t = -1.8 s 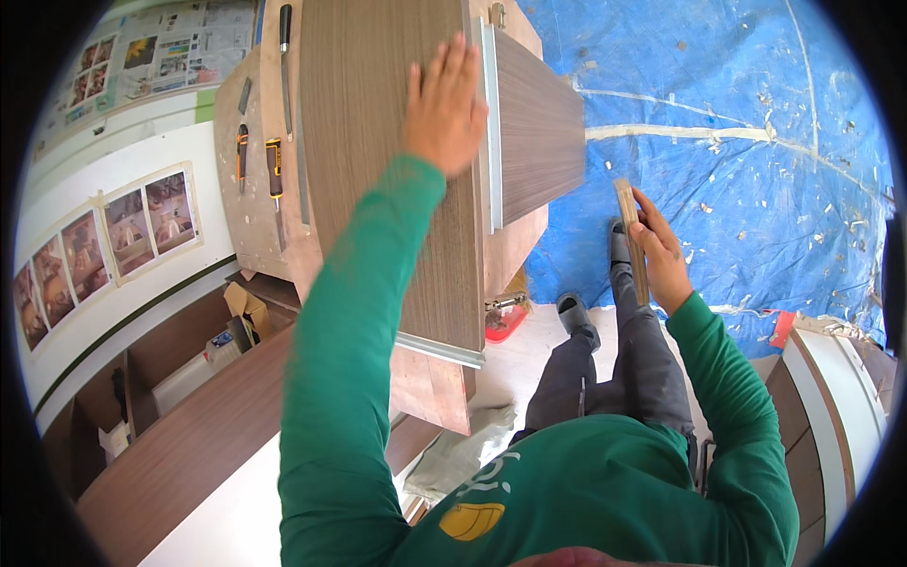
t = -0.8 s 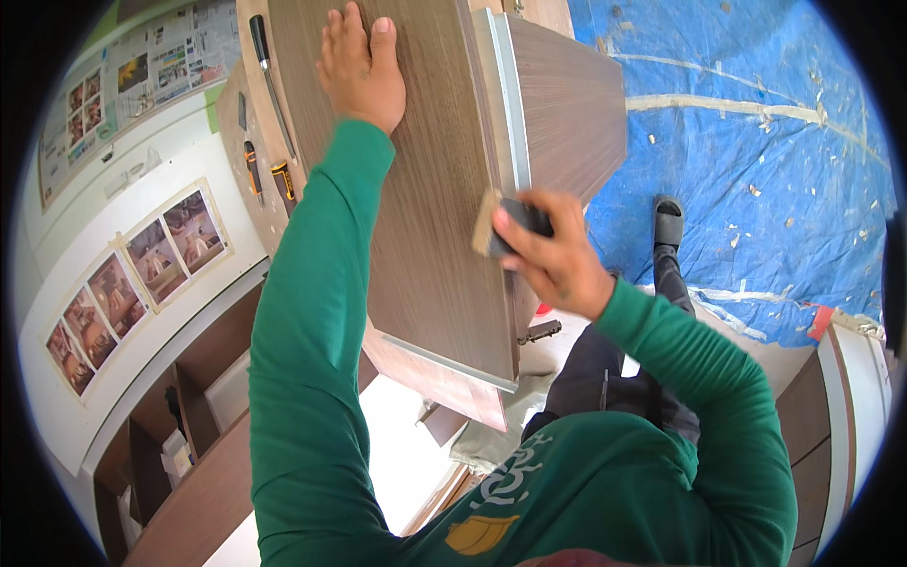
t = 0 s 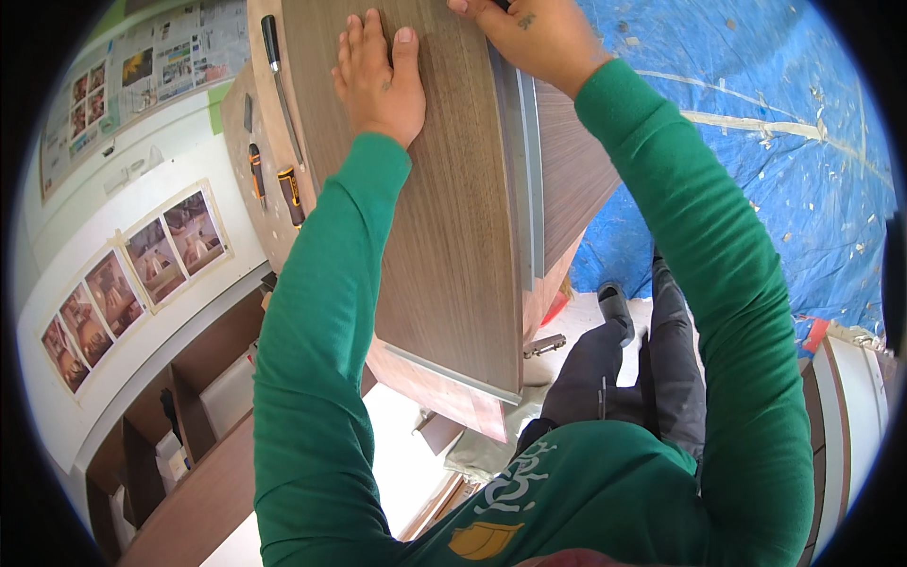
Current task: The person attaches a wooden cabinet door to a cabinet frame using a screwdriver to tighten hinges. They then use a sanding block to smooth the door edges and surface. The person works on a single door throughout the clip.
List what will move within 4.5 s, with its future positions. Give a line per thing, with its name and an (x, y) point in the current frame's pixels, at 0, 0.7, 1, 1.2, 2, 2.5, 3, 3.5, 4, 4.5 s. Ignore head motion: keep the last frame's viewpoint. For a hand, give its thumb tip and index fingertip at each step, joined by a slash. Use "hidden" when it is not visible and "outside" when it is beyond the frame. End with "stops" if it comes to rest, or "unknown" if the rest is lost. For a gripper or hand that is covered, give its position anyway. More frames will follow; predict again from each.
wooden sanding block with dark sandpaper: (502, 4) (563, 189) (545, 26) (561, 275) (510, 76) (524, 230) (505, 152) (507, 102) (509, 54) (509, 10)
right hand: (472, 22)/outside (530, 184)/(477, 155) (489, 49)/(449, 4) (521, 289)/(484, 264) (500, 106)/(460, 55) (514, 254)/(483, 235) (489, 187)/(462, 144) (458, 14)/outside outside (461, 17)/outside

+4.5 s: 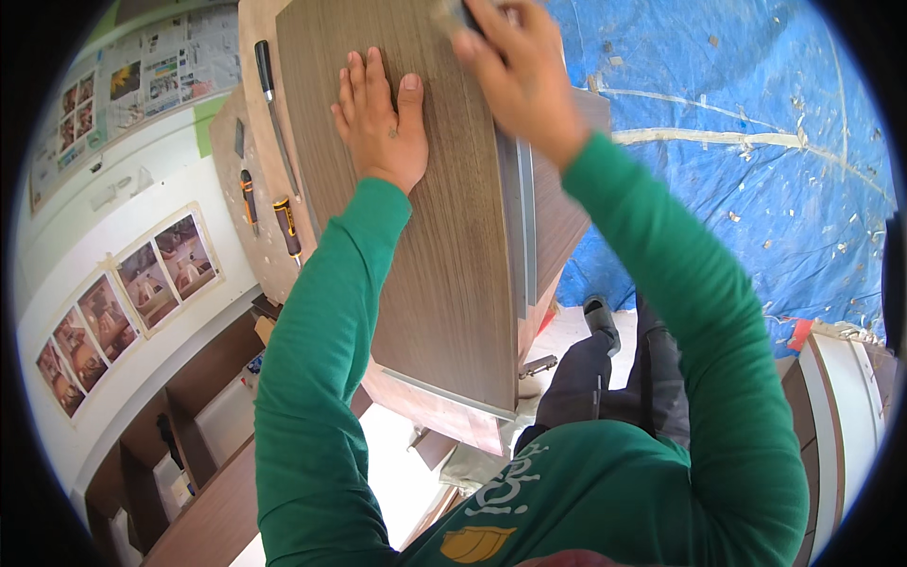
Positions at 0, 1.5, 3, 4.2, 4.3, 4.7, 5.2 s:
wooden sanding block with dark sandpaper: (510, 57) (494, 35) outside (497, 116) (484, 71) (503, 86) (489, 26)
right hand: (463, 62)/(462, 0) (465, 50)/outside outside (472, 118)/(458, 57) (460, 79)/(449, 21) (468, 77)/(472, 22) outside

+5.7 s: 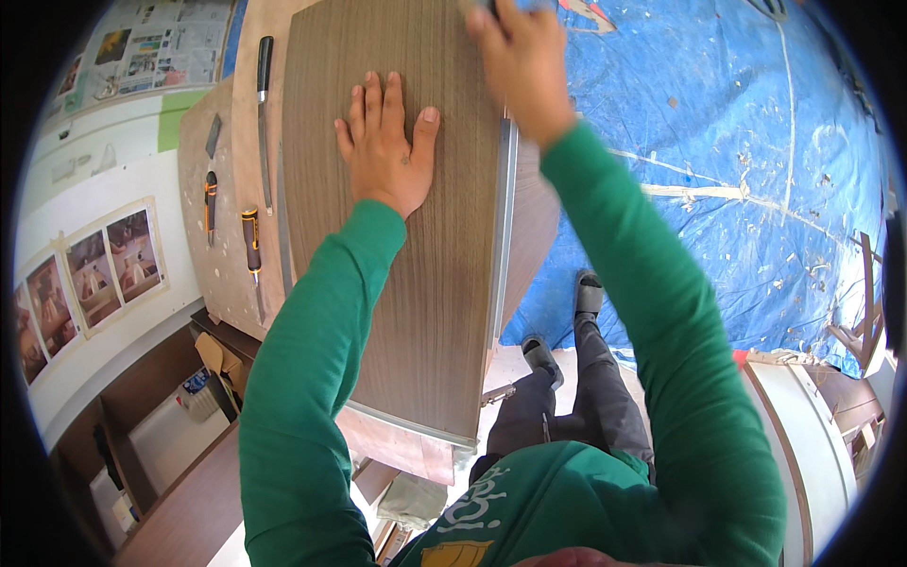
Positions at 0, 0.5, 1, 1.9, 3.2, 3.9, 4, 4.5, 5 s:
wooden sanding block with dark sandpaper: (507, 28) (510, 46) (530, 55) (549, 44) (634, 383) (639, 381) (640, 379) (631, 393) (603, 422)
right hand: (480, 29)/outside (479, 69)/(493, 22) (500, 76)/(500, 30) (511, 56)/(504, 17) (645, 343)/(618, 357) (651, 341)/(627, 355) (651, 340)/(627, 354) (645, 356)/(619, 364) (609, 390)/(588, 397)

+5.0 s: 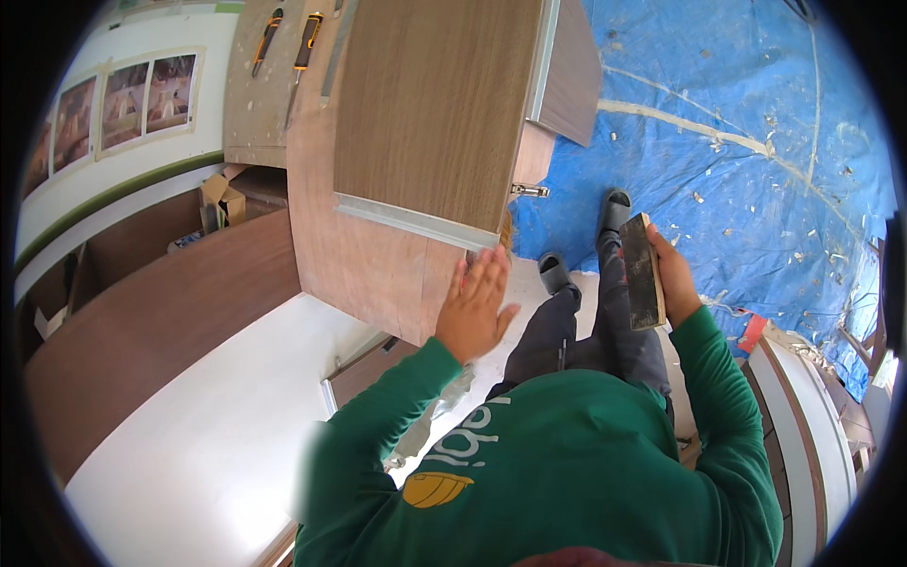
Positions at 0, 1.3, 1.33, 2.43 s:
wooden sanding block with dark sandpaper: (643, 272) (649, 303) (653, 297) (704, 140)
left hand: (513, 303)/(508, 258) (530, 162)/(528, 114) (534, 149)/(531, 101) (522, 255)/(508, 213)
right hand: (651, 225)/(627, 239) (655, 262)/(639, 267) (658, 255)/(642, 260) (684, 102)/(677, 116)

